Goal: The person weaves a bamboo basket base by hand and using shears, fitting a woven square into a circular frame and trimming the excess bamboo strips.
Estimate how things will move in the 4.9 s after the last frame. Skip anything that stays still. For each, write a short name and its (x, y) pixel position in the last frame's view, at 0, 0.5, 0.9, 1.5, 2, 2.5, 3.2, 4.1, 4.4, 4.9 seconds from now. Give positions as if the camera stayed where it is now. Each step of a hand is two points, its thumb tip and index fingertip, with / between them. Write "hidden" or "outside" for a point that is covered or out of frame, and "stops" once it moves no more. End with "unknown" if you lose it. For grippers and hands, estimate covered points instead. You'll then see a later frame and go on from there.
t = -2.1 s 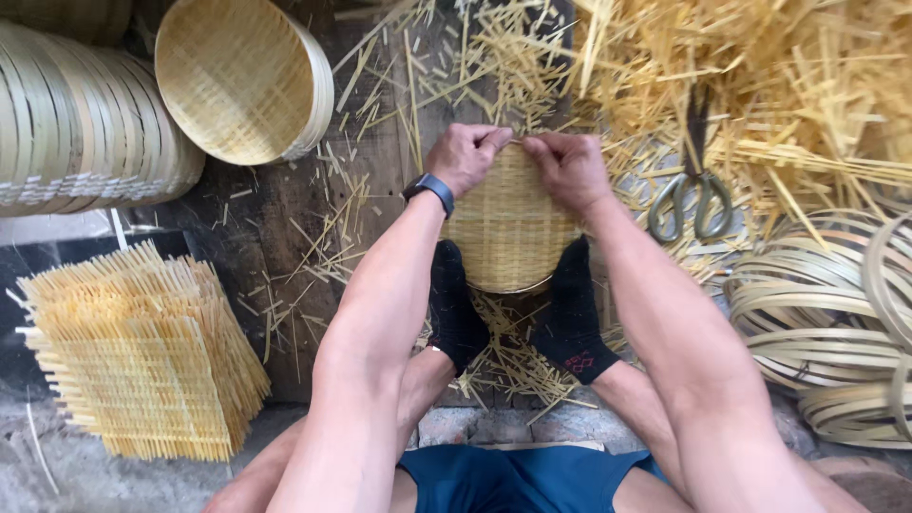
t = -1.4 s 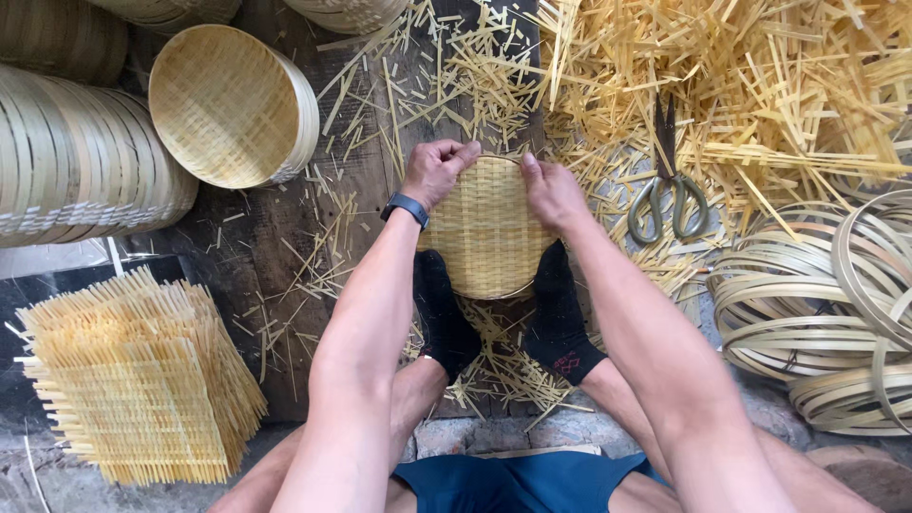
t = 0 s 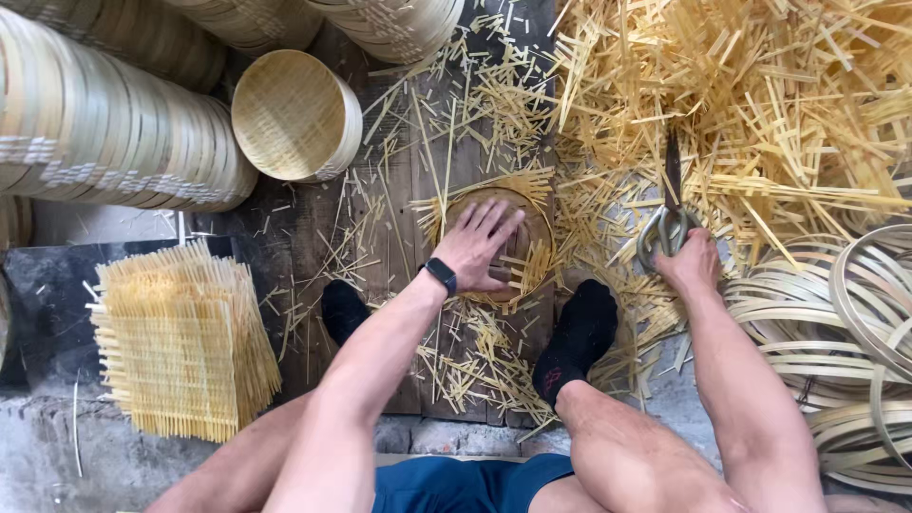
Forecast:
large metal shears: (671, 208) (629, 241) (581, 227) (564, 221) (583, 233) (597, 225) (585, 223) (581, 221) (580, 224) (570, 220)
left hand: (503, 288)/(521, 208) (520, 259)/(499, 188) (507, 281)/(519, 209) (493, 267)/(504, 205) (532, 271)/(518, 214) (530, 273)/(528, 215) (517, 267)/(493, 196) (517, 286)/(543, 226) (501, 299)/(543, 252) (533, 260)/(506, 217)
right hand: (657, 257)/(693, 235) (595, 264)/(600, 279) (556, 250)/(570, 266) (549, 247)/(564, 264) (590, 260)/(618, 232) (599, 240)/(627, 224) (594, 250)/(621, 218) (590, 237)/(616, 219) (601, 243)/(610, 228) (581, 252)/(606, 217)

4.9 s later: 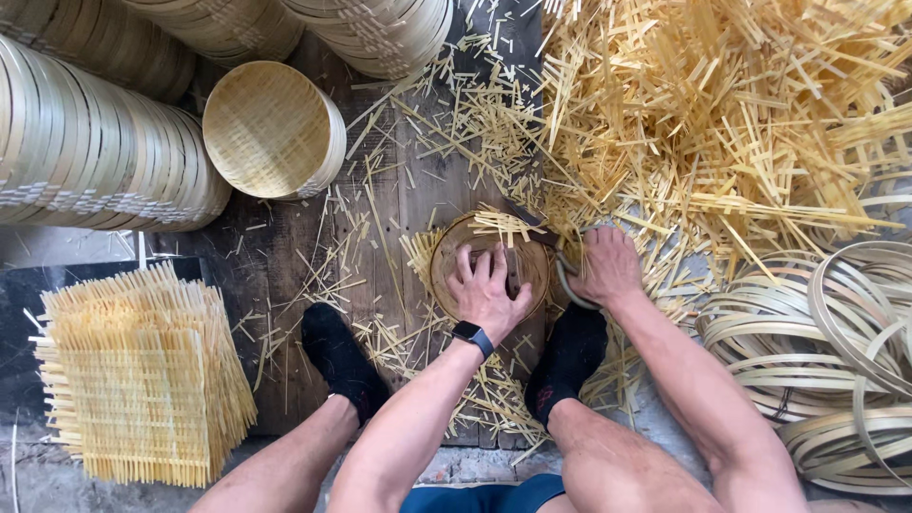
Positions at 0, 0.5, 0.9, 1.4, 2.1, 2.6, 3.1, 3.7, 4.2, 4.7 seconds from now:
round woven bamboo tray: (490, 268) (486, 274) (487, 273) (493, 279) (497, 278) (489, 280) (485, 280) (505, 294) (511, 303) (513, 302)
round wooden mold with handle: (492, 268) (487, 274) (489, 274) (494, 279) (497, 278) (491, 280) (486, 280) (504, 295) (508, 303) (511, 301)
large metal shears: (559, 244) (573, 248) (569, 258) (576, 253) (573, 248) (577, 251) (577, 249) (660, 239) stops
left hand: (527, 286)/(498, 245) (509, 304)/(498, 242) (506, 311)/(515, 266) (520, 314)/(509, 238) (513, 316)/(527, 253) (486, 328)/(530, 279) (505, 315)/(520, 283) (520, 234)/(498, 204) (535, 245)/(522, 241) (469, 263)/(463, 261)
right hand: (571, 275)/(594, 240) (575, 261)/(602, 257) (576, 275)/(597, 251) (580, 269)/(610, 267) (578, 269)/(609, 254) (602, 273)/(612, 269) (592, 261)/(614, 263) (602, 278)/(616, 255) (564, 281)/(567, 280) (567, 292)/(570, 286)

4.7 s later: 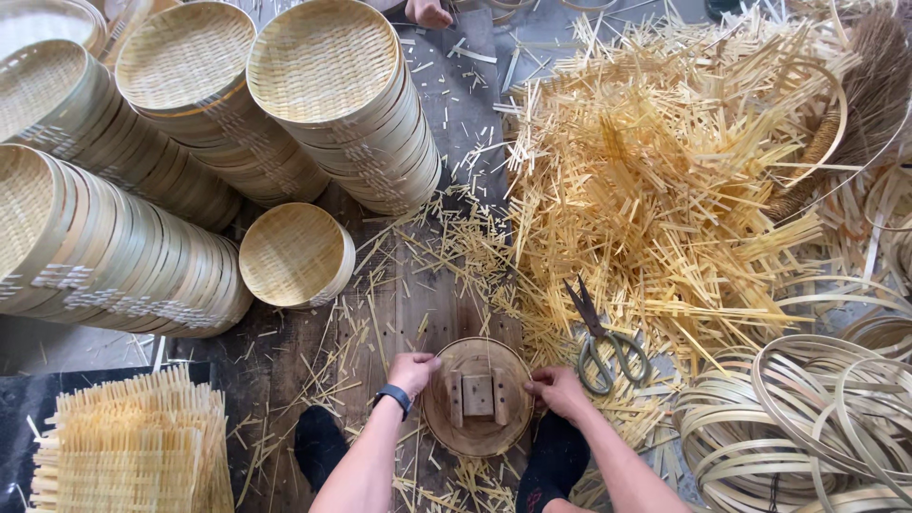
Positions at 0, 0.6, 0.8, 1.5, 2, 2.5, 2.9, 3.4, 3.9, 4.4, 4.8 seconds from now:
round woven bamboo tray: (479, 396) (482, 394) (479, 387) (466, 375) (496, 356) (470, 366) (394, 330) (458, 342) (457, 334) (363, 267) (277, 244)
round wooden mold with handle: (477, 395) (478, 388) (476, 383) (468, 370) (511, 378) (513, 382) (496, 363) (505, 382) (479, 364) (453, 346) (453, 346)
left hand: (439, 358)/(433, 358) (440, 407)/(440, 405) (442, 411)/(448, 409) (444, 415)/(442, 410) (477, 357)/(478, 343) (434, 344)/(441, 338) (319, 316)/(326, 309) (399, 301)/(402, 301) (532, 345)/(493, 311) (345, 338)/(360, 319) (299, 296)/(303, 279)
right hand: (527, 384)/(530, 380) (530, 403)/(524, 403) (525, 396)/(523, 397) (513, 396)/(515, 396) (498, 396)/(538, 364) (530, 403)/(532, 373) (534, 380)/(519, 365) (527, 374)/(527, 371) (519, 385)/(519, 388) (513, 384)/(515, 383) (514, 385)/(516, 381)

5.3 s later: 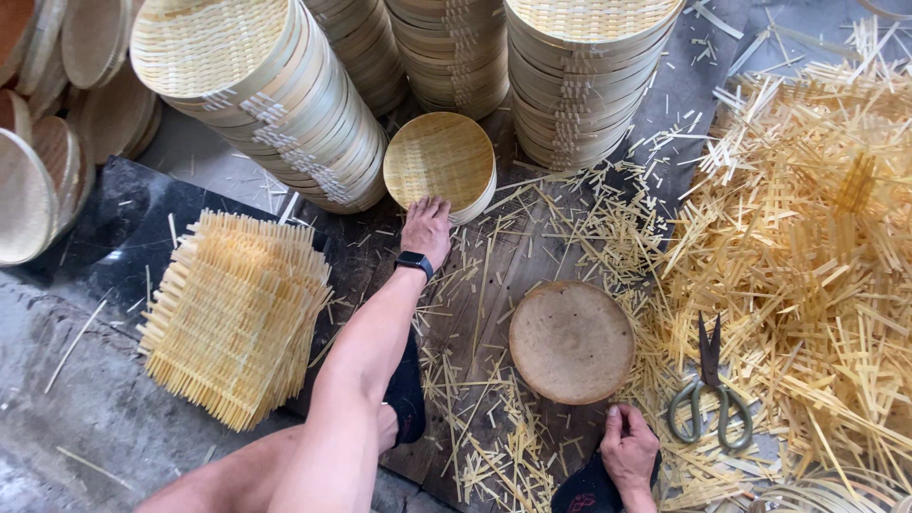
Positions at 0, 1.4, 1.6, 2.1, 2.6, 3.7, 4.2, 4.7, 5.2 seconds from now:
round woven bamboo tray: (439, 164) (475, 197) stops
square woven bamboo mat: (225, 333) (569, 359) (574, 353) (573, 352) (606, 375) stops
bamboo hoop: hidden hidden hidden hidden outside outside (703, 479) (661, 476) (650, 471)
left hand: (442, 221)/(446, 202) (560, 446)/(591, 419) (516, 335)/(492, 297) (509, 337)/(503, 325) (521, 302)/(488, 267) (724, 459)/outside (629, 384)/(631, 400) (620, 358)/(602, 378) (603, 370)/(591, 393)
right hand: (614, 407)/(616, 406) (622, 391)/(624, 385) (620, 383)/(629, 376) (623, 384)/(643, 375) outside outside (910, 493)/(835, 450) (792, 465)/(748, 449) (777, 455)/(755, 483)

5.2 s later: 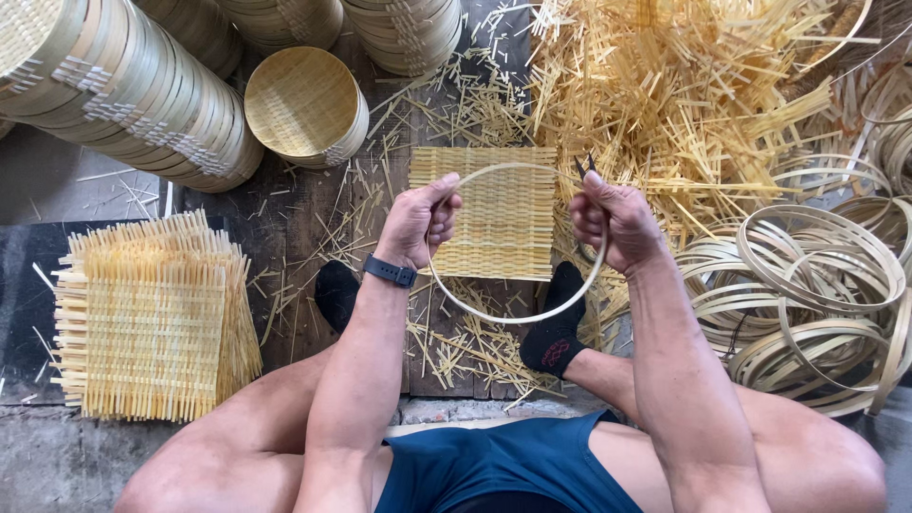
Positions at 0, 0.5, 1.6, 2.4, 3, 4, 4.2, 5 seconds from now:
square woven bamboo mat: (483, 212) (483, 212) (483, 212) (483, 212) (460, 184) (463, 172) (460, 180) (485, 161)
bamboo hoop: (516, 242) (504, 200) (459, 200) (460, 212) (454, 204) (458, 196) (460, 200) (475, 180)
left hand: (452, 182)/(452, 207) (420, 173)/(433, 197) (403, 199)/(394, 194) (406, 204)/(397, 203) (431, 163)/(424, 145) (458, 147)/(459, 147) (458, 138)/(462, 141) (458, 197)/(455, 178)
right hand: (591, 179)/(586, 210) (605, 174)/(576, 205) (516, 195)/(520, 189) (517, 208)/(522, 202) (465, 225)/(474, 185) (467, 181)/(464, 157) (474, 151)/(476, 150) (632, 215)/(639, 214)

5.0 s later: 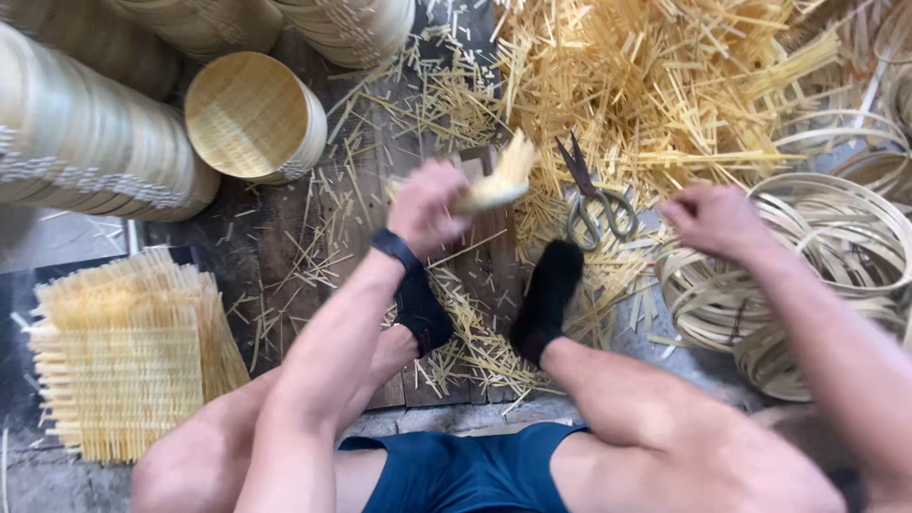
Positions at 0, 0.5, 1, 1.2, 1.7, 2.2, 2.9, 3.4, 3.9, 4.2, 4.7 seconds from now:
round wooden mold with handle: (482, 178) (461, 211) (465, 208) (468, 213) (473, 214) (480, 222) (478, 230) stops
large metal shears: (590, 192) (597, 205) (588, 204) (532, 222) (554, 226) (554, 214) (547, 210) (549, 210) (557, 212) (547, 211) (545, 212)
square woven bamboo mat: (484, 182) (459, 219) (465, 219) (467, 223) (476, 223) (481, 229) (475, 243) stops
bamboo hoop: (482, 194) (462, 213) (465, 208) (467, 213) (473, 214) (480, 222) (476, 232) stops
left hand: (467, 214)/(460, 195) (501, 224)/(444, 185) (487, 234)/(482, 200) (490, 237)/(484, 202) (500, 237)/(452, 180) (498, 250)/(468, 184) (474, 266)/(496, 201) (488, 253)/(484, 190) (472, 257)/(495, 200) (469, 258)/(508, 213) (502, 264)/(501, 212)
right hand: (662, 210)/(671, 206) (597, 247)/(624, 222) (568, 234)/(577, 238) (513, 238)/(525, 250) (559, 247)/(582, 226) (554, 223)/(578, 218) (553, 229)/(577, 211) (564, 225)/(579, 210) (578, 218)/(588, 215) (557, 234)/(579, 210) (552, 237)/(578, 217)

